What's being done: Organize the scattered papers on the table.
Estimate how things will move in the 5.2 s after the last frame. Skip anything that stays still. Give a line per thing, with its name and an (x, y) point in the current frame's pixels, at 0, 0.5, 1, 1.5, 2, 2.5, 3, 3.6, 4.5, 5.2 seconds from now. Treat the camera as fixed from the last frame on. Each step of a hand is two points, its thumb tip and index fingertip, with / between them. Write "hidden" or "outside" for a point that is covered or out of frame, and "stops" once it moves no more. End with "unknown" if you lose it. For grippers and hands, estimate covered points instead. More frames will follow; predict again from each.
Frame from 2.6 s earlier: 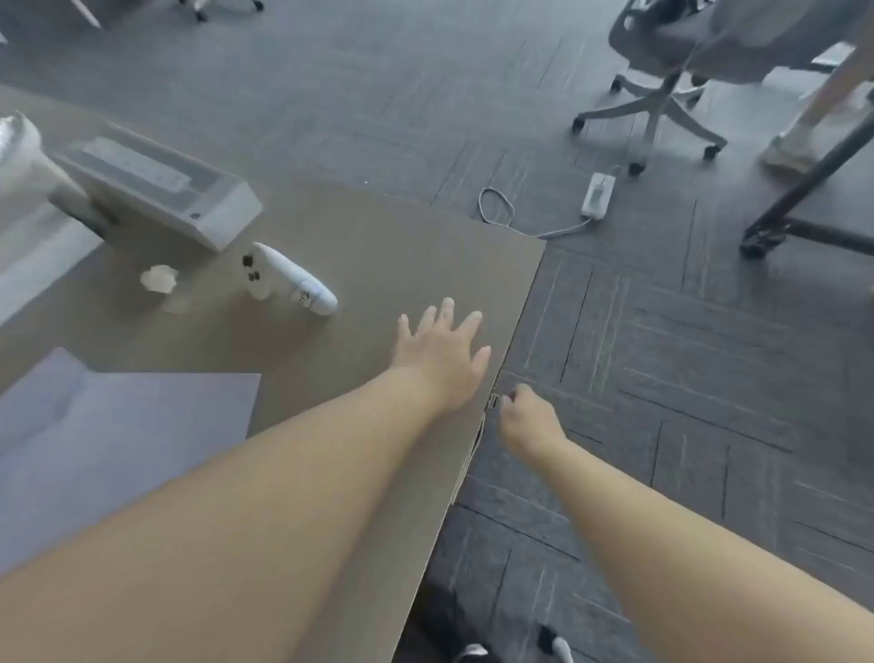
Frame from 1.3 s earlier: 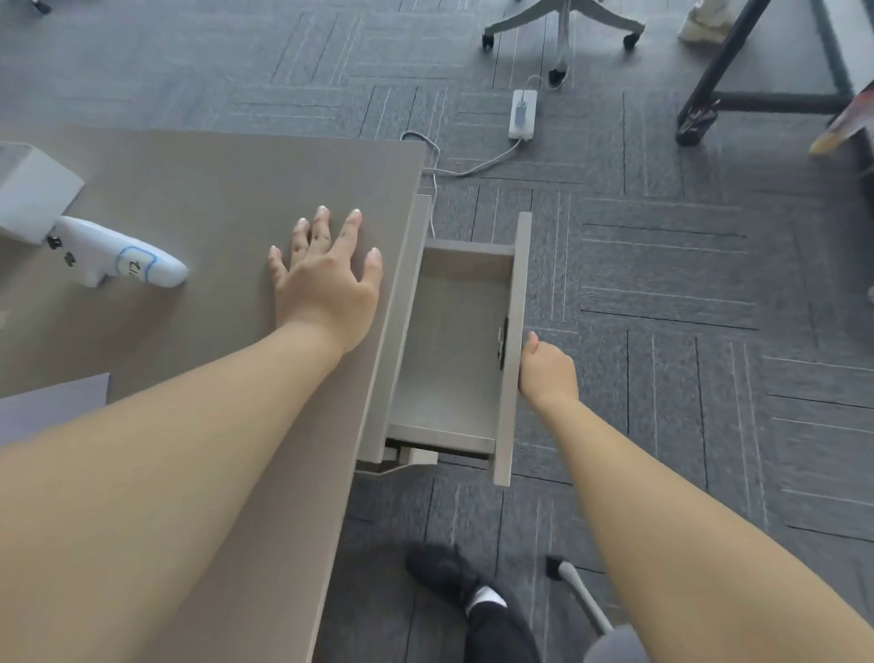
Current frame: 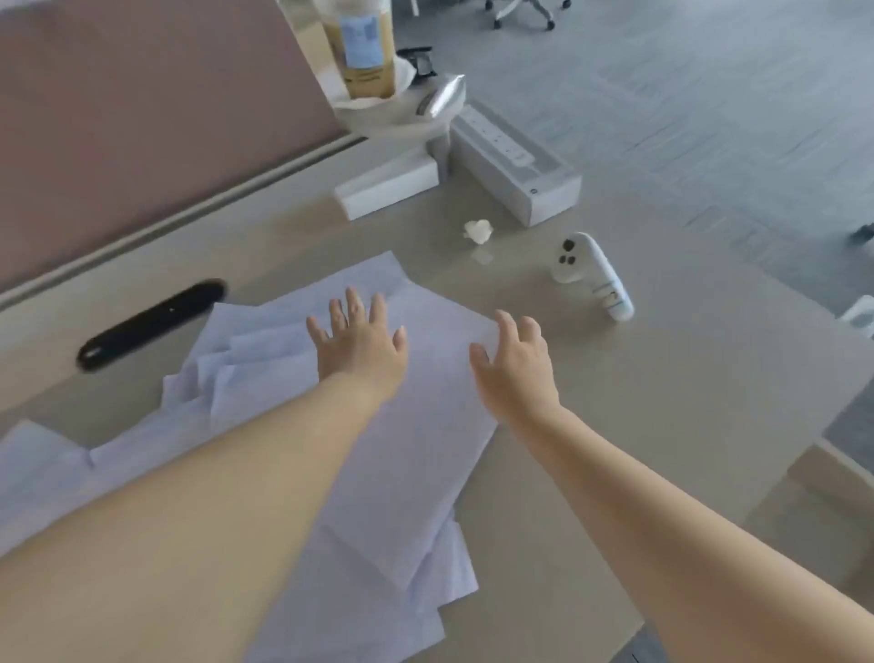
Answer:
thick stack of white papers: (376, 458) (283, 462) (242, 592) (204, 625) outside (155, 652) (170, 647) (173, 649) (192, 634) (214, 618)
left hand: (396, 325)/(371, 291) (342, 360)/(332, 330) (206, 547)/(125, 540) (81, 622)/(8, 620) (34, 639)/(1, 603) (69, 618)/(5, 620) (70, 628)/outside (90, 615)/(31, 608) (13, 658)/outside (100, 607)/(52, 588)
right hand: (478, 344)/(500, 314) (417, 349)/(442, 324) (330, 441)/(362, 387) (324, 455)/(341, 393) (262, 491)/(263, 433) (265, 493)/(281, 427) (263, 486)/(296, 416) (267, 481)/(294, 417) (281, 461)/(310, 392) (307, 439)/(336, 392)

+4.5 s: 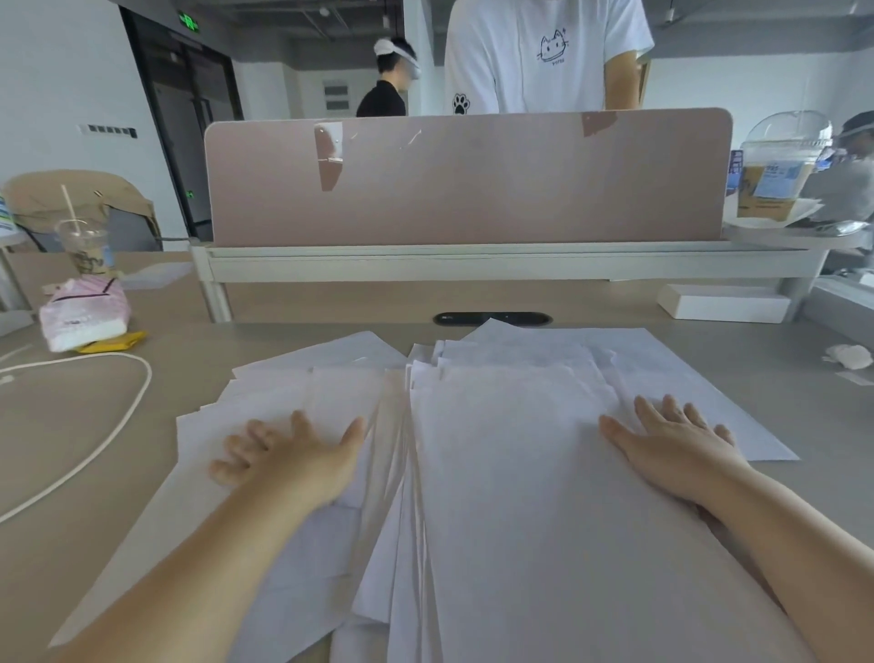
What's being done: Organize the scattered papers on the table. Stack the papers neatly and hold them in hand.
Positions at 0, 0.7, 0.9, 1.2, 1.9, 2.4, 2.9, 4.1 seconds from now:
thick stack of white papers: (478, 492) (504, 488) (519, 493) (542, 510) (518, 507) (500, 490) (514, 487) (504, 472)
left hand: (356, 416)/(291, 410) (435, 413)/(387, 401) (465, 422)/(417, 371) (512, 474)/(503, 437) (473, 455)/(463, 417) (372, 425)/(320, 415) (374, 427)/(332, 416) (364, 406)/(359, 435)
right hand: (602, 414)/(634, 388) (630, 413)/(654, 406) (672, 376)/(669, 393) (678, 396)/(677, 410) (682, 356)/(686, 387) (543, 419)/(550, 436) (561, 449)/(573, 402) (594, 436)/(573, 428)

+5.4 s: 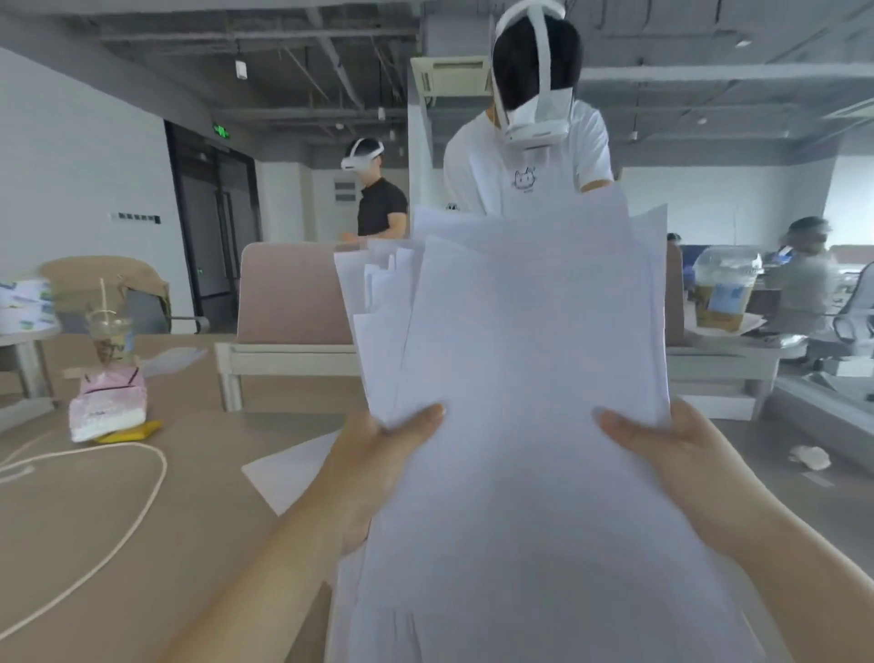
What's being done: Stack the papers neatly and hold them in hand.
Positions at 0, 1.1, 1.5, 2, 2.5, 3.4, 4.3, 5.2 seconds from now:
thick stack of white papers: (519, 437) (506, 383) (499, 384) (508, 375) (514, 370) (498, 399) (487, 396) (116, 616)
left hand: (445, 407)/(452, 401) (434, 290)/(418, 269) (421, 295)/(428, 286) (426, 279)/(429, 269) (443, 281)/(392, 197) (440, 325)/(436, 330) (431, 404)/(428, 419) (102, 557)/(44, 506)
right hand: (599, 415)/(582, 413) (596, 299)/(579, 277) (594, 316)/(568, 289) (572, 315)/(565, 284) (588, 295)/(651, 211) (547, 379)/(532, 378) (528, 422)/(523, 425) (272, 562)/(261, 563)

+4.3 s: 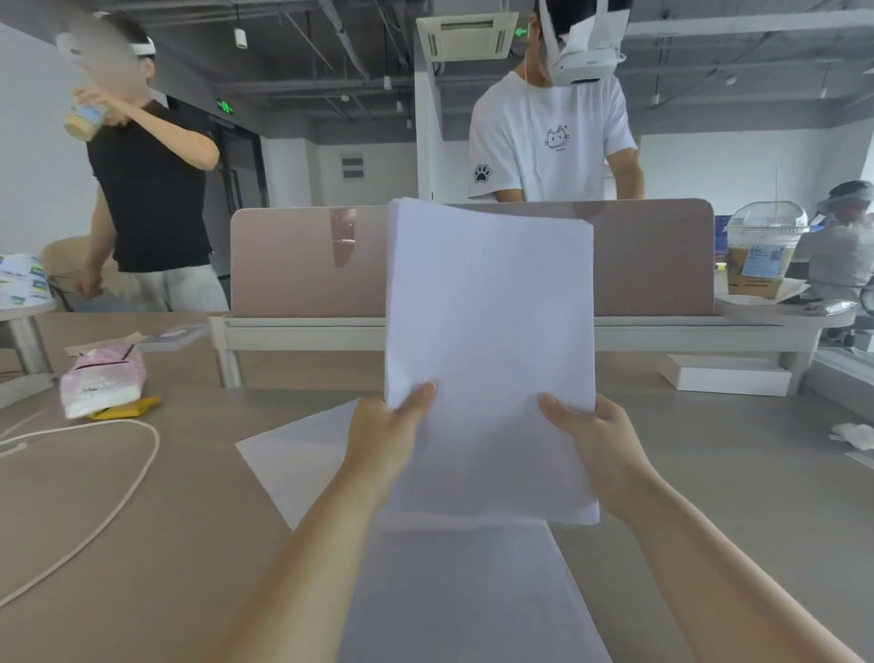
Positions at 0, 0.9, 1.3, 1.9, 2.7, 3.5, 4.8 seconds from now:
thick stack of white papers: (492, 369) (79, 608) (58, 620) stops
thin bunch of white papers: (451, 561) (451, 561) (475, 557) (483, 543) (475, 567) (495, 547) (94, 317)
left hand: (430, 379)/(427, 395) (72, 543)/(10, 487) (443, 526)/(380, 466) (427, 503)/(369, 458) (392, 496)/(376, 450) (384, 497)/(382, 481) outside/(23, 324)
right hand: (539, 399)/(533, 402) (255, 548)/(245, 550) (550, 483)/(538, 479) (524, 458)/(531, 445) (596, 456)/(585, 461) (545, 485)/(560, 481) (318, 319)/(317, 336)

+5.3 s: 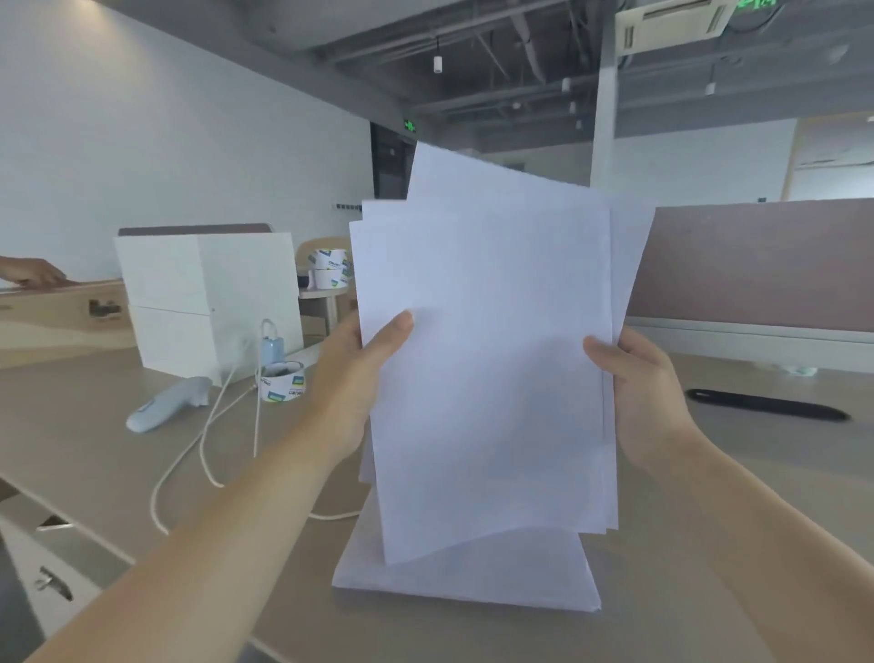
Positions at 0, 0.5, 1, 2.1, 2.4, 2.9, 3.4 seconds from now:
thick stack of white papers: (478, 567) (478, 567) (478, 567) (651, 417) (769, 459) (778, 519) (863, 439)
thin bunch of white papers: (494, 362) (484, 407) (474, 498) hidden hidden hidden hidden
left hand: (409, 314)/(411, 300) (426, 365)/(429, 355) (407, 452)/(399, 449) (545, 350)/(588, 364) (649, 464)/(651, 445) (634, 460)/(629, 449) (672, 377)/(660, 378)
right hand: (581, 346)/(563, 339) (546, 383)/(545, 381) (534, 446)/(546, 448) (704, 441)/(705, 414) (852, 503)/(847, 472) outside outside

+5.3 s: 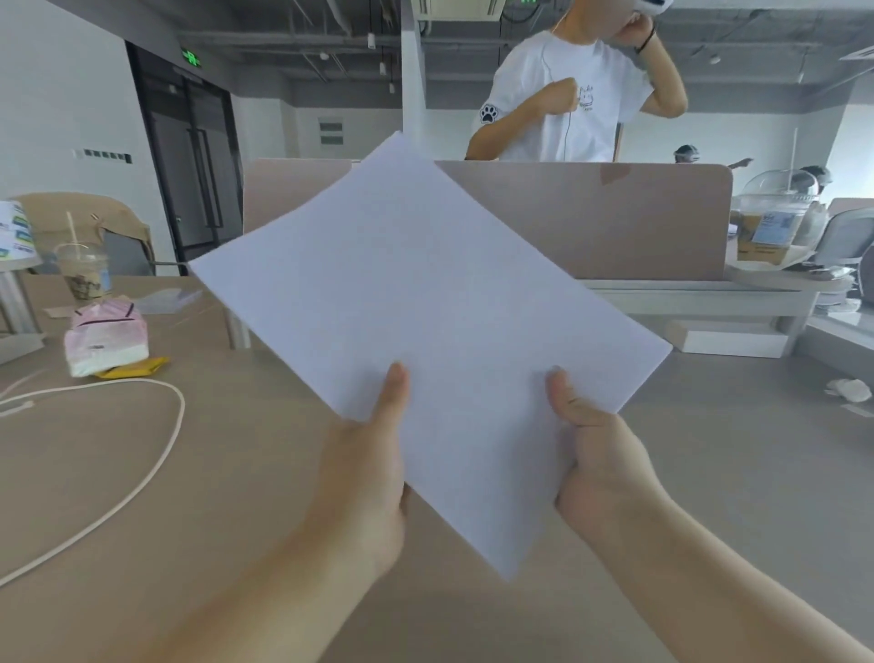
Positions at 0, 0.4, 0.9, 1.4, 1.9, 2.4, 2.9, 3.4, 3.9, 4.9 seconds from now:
thick stack of white papers: (437, 335) (424, 360) (487, 362) (496, 345) (585, 318) (461, 349) (477, 391) (481, 396) (483, 403) (478, 378)
left hand: (411, 362)/(422, 354) (364, 356)/(369, 354) (404, 343)/(414, 333) (394, 331)/(416, 331) (409, 365)/(411, 367) (354, 352)/(354, 347) (360, 366)/(358, 365) (369, 365)/(365, 360) (344, 352)/(357, 377) (380, 363)/(385, 361)
right hand: (538, 373)/(529, 365) (560, 364)/(530, 372) (588, 337)/(555, 333) (598, 325)/(570, 325) (659, 308)/(660, 301) (621, 348)/(619, 326) (621, 364)/(596, 351) (611, 362)/(585, 350) (610, 363)/(592, 365) (578, 348)/(555, 363)

